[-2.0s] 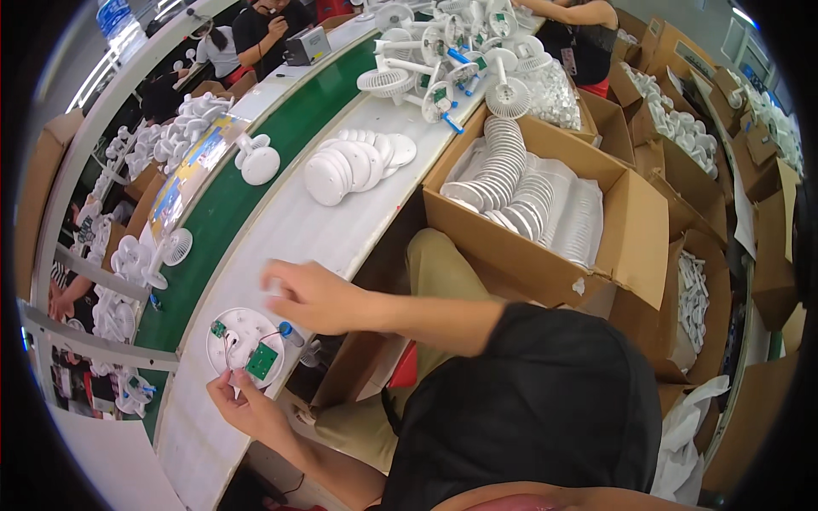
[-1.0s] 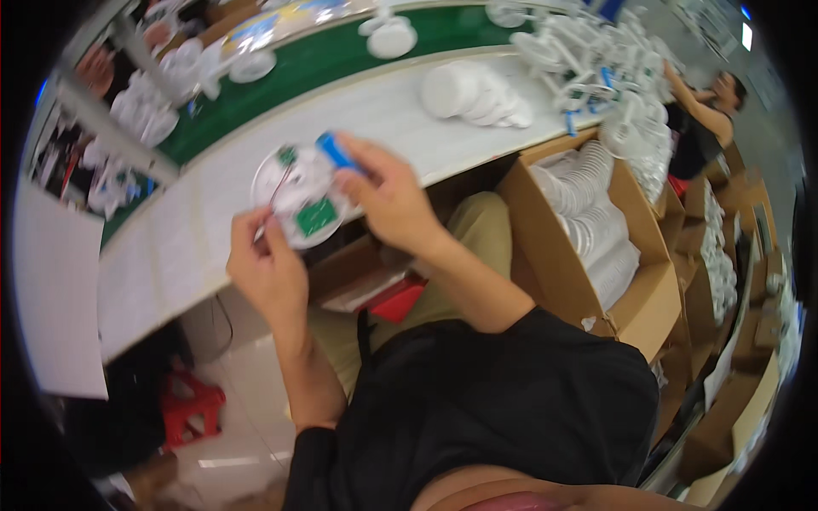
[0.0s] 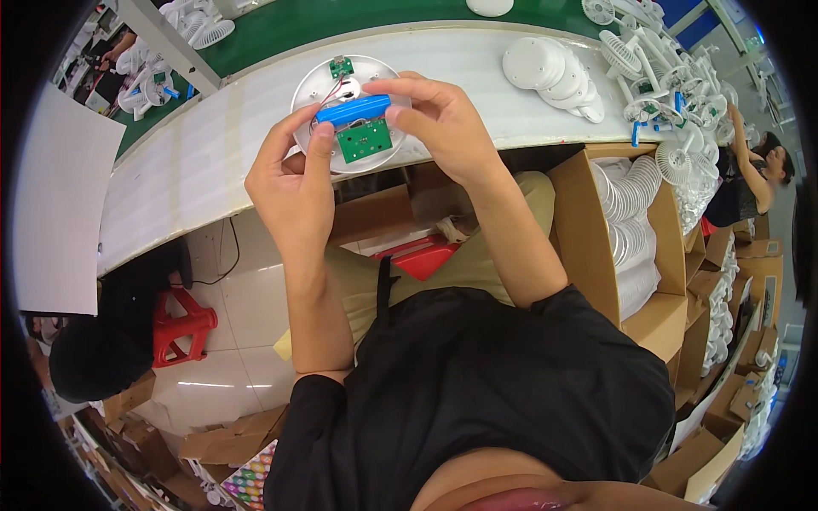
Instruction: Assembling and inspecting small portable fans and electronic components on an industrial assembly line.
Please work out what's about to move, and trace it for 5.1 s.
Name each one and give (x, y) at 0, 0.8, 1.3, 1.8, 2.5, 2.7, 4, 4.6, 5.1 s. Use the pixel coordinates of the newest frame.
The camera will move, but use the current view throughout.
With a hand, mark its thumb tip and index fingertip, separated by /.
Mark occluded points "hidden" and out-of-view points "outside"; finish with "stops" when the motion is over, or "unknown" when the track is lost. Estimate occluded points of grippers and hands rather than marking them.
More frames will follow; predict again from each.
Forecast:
white portable fan: (348, 114) (337, 124) (338, 129) (324, 125) (355, 135) (367, 142) (349, 199) (374, 139) (374, 159)
blue cylindrical battery: (354, 111) (335, 125) (337, 130) (323, 123) hidden hidden hidden hidden hidden
round white base cover: (527, 63) (523, 65) (483, 83) (477, 87) (398, 148) (384, 148) (377, 246) (390, 175) (390, 197)
left hand: (326, 129)/(318, 107) (302, 148)/(306, 126) (297, 147)/(290, 118) (286, 153)/(261, 127) (331, 174)/(308, 141) (332, 182)/(310, 146) (365, 272)/(333, 232) (349, 178)/(360, 160) (359, 214)/(354, 189)
right hand: (384, 114)/(367, 98) (524, 66)/(542, 52) (486, 97)/(490, 63) (489, 104)/(502, 74) (445, 148)/(441, 91) (417, 140)/(416, 87) (385, 255)/(363, 211) (392, 179)/(390, 145) (390, 209)/(385, 179)

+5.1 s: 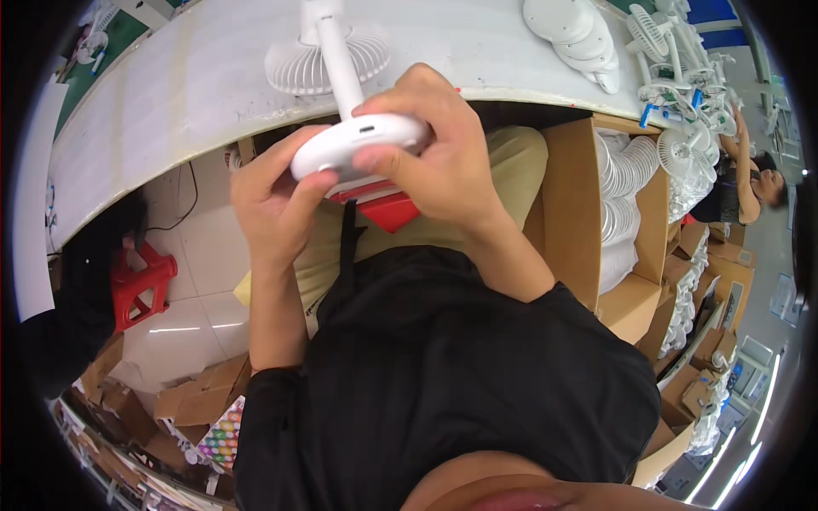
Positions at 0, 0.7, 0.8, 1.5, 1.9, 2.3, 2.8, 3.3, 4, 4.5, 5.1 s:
white portable fan: (345, 102) (435, 216) (447, 211) (452, 320) (506, 247) (456, 335) (445, 279) (438, 281) (466, 270) (425, 285) (423, 239)
round white base cover: (360, 153) (325, 299) (354, 290) (320, 375) (398, 348) (317, 412) (327, 347) (292, 340) (332, 325) (308, 351) (332, 313)
left hand: (322, 168)/(319, 137) (193, 164)/(257, 147) (214, 186)/(285, 157) (222, 105)/(289, 103) (304, 165)/(366, 162) (217, 149)/(306, 159) (248, 170)/(338, 193) (206, 196)/(314, 189) (255, 181)/(350, 198) (228, 116)/(288, 121) (242, 150)/(309, 160)
right hand: (359, 166)/(356, 128) (374, 209)/(332, 116) (372, 208)/(337, 109) (368, 225)/(338, 108) (374, 210)/(330, 108) (361, 249)/(319, 104) (369, 271)/(326, 109) (349, 313)/(317, 110) (386, 341)/(340, 114) (342, 262)/(306, 101) (337, 257)/(319, 135)

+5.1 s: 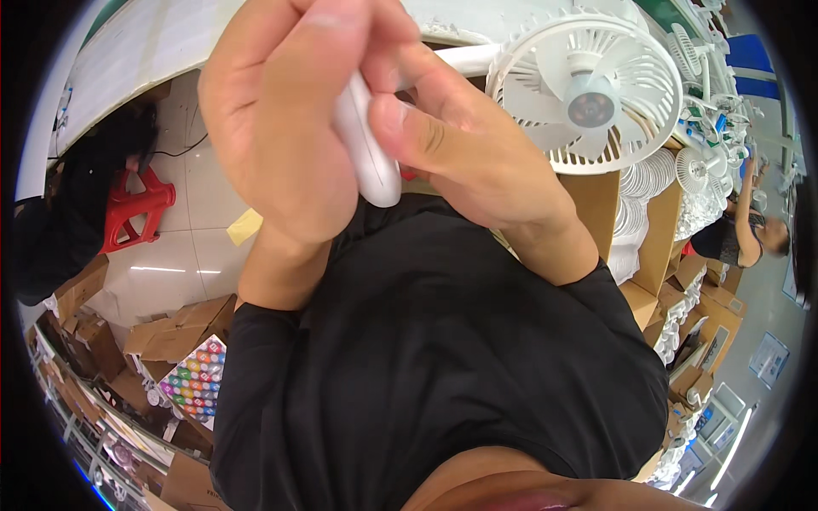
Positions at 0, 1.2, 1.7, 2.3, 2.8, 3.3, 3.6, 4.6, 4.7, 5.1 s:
white portable fan: (492, 83) (466, 99) (485, 88) (479, 36) outside outside stops
round white base cover: (363, 147) (347, 146) (348, 167) (366, 110) outside outside stops
white portable fan: hidden hidden hidden outside outside outside outside (716, 156) (693, 123) (703, 159)
left hand: outside/(374, 9) (238, 33)/outside (227, 80)/(363, 51) (263, 47)/(314, 68) outside (351, 57)/(343, 49) (360, 70)/(353, 60) (315, 72)/(311, 65) (297, 77)/(293, 69) (298, 66)/(295, 59)
right hand: (367, 129)/(361, 42) (388, 226)/outside (388, 222)/(364, 7) (363, 178)/(355, 64) outside outside outside (707, 146)/(716, 138) (692, 132)/(703, 123) (678, 160)/(703, 163)

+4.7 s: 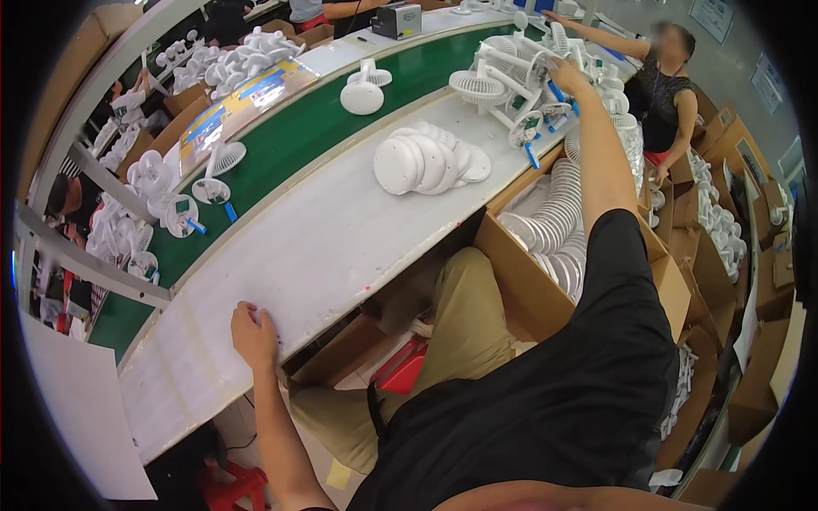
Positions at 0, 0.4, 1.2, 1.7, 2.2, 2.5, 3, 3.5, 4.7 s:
white portable fan: (552, 64) (580, 75) hidden hidden hidden hidden hidden hidden hidden
white portable fan: (217, 175) (217, 175) (217, 175) (245, 157) (237, 134) (260, 140) (388, 344) (278, 311) hidden
white portable fan: (176, 211) (176, 211) (176, 211) (200, 196) (171, 199) (178, 405) (327, 423) (316, 436) hidden
left hand: (264, 312)/(258, 308) (260, 304)/(255, 300) (267, 285)/(261, 283) (188, 206)/(186, 206) (177, 203)/(188, 201) (204, 352)/(214, 346) (334, 396)/(342, 386) (331, 415)/(339, 405) (356, 220)/(348, 210)
right hand: (559, 70)/(557, 53) (570, 103)/(584, 77) (265, 186)/(263, 170) (256, 169)/(259, 162) (266, 131)/(264, 136) (300, 109)/(297, 110) (443, 271)/(430, 269) (299, 267)/(302, 260) (461, 257)/(454, 254)

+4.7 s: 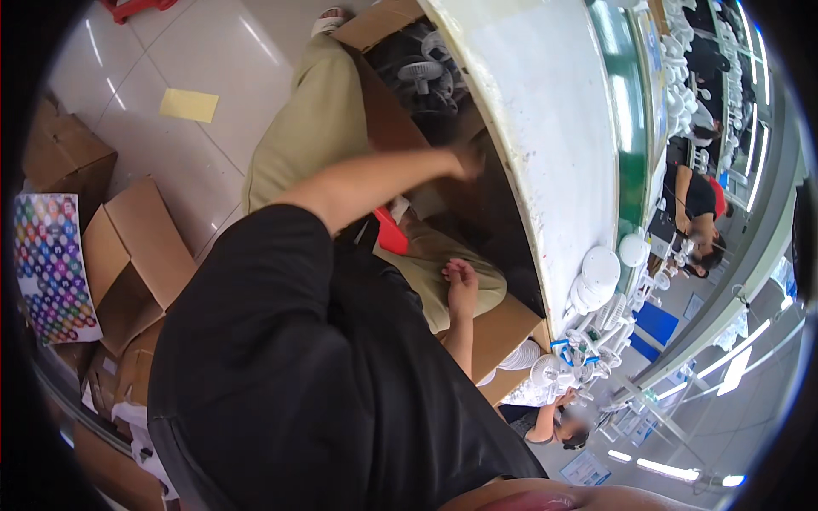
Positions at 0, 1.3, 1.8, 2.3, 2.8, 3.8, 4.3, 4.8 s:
white portable fan: hidden outside (617, 81) (576, 341) (571, 337) (574, 308) (595, 331) (594, 320)
blue cylindrical battery: hidden outside (554, 71) (470, 308) (466, 282) (485, 285) (537, 319) (559, 313)
left hand: (493, 166)/(497, 150) outside (630, 42)/(635, 41) (583, 289)/(588, 282) (524, 286)/(536, 277) (551, 247)/(567, 245) (564, 281)/(580, 278) (575, 281)/(582, 280)
right hand: (452, 271)/(451, 261) (559, 53)/(565, 42) (594, 97)/(594, 87) (557, 303)/(564, 275) (550, 299)/(562, 271) (564, 260)/(569, 251) (532, 311)/(556, 305) (558, 315)/(566, 299)

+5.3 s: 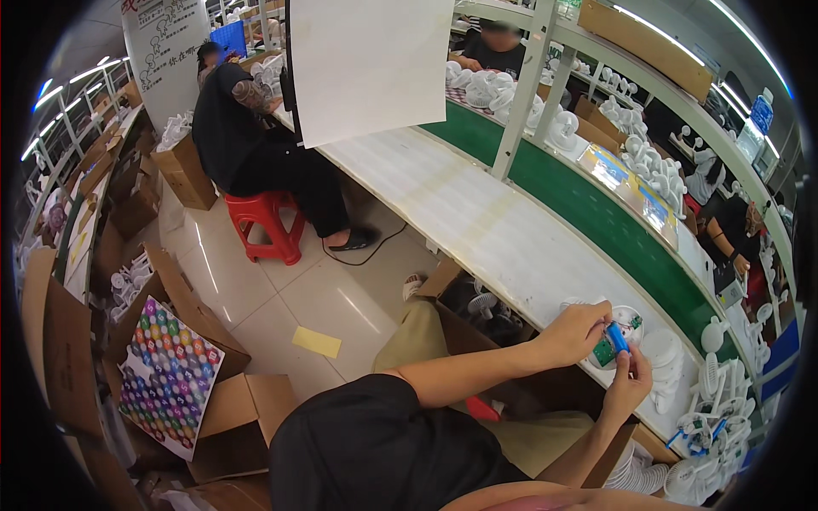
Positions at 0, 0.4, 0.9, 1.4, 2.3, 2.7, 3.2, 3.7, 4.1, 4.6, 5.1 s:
white portable fan: (616, 333) (610, 323) (576, 308) (585, 310) (601, 326) (596, 329) (554, 312) (555, 311) (566, 321) (573, 345) (562, 345)
blue cylindrical battery: (617, 337) (613, 328) (576, 309) (586, 311) (604, 328) (597, 331) (553, 312) hidden hidden hidden hidden
round white base cover: (660, 349) (660, 349) (660, 349) (642, 335) (628, 366) (617, 384) (594, 366) (590, 321) (610, 321) (621, 345) (602, 352)
left hand: (601, 328)/(603, 325) (602, 320)/(597, 314) (559, 303)/(558, 298) (564, 300)/(569, 299) (583, 319)/(587, 317) (576, 320)/(582, 317) (537, 302)/(545, 283) (533, 307)/(544, 289) (533, 321)/(544, 302) (530, 345)/(534, 313) (521, 355)/(522, 333)
right hand: (623, 355)/(627, 348) (617, 346)/(623, 335) (592, 343)/(601, 326) (637, 328)/(651, 319) (628, 372)/(648, 364) (622, 390)/(638, 383) (581, 387)/(609, 372) (570, 337)/(593, 322) (571, 343)/(594, 327) (567, 372)/(601, 349) (552, 367)/(568, 344)

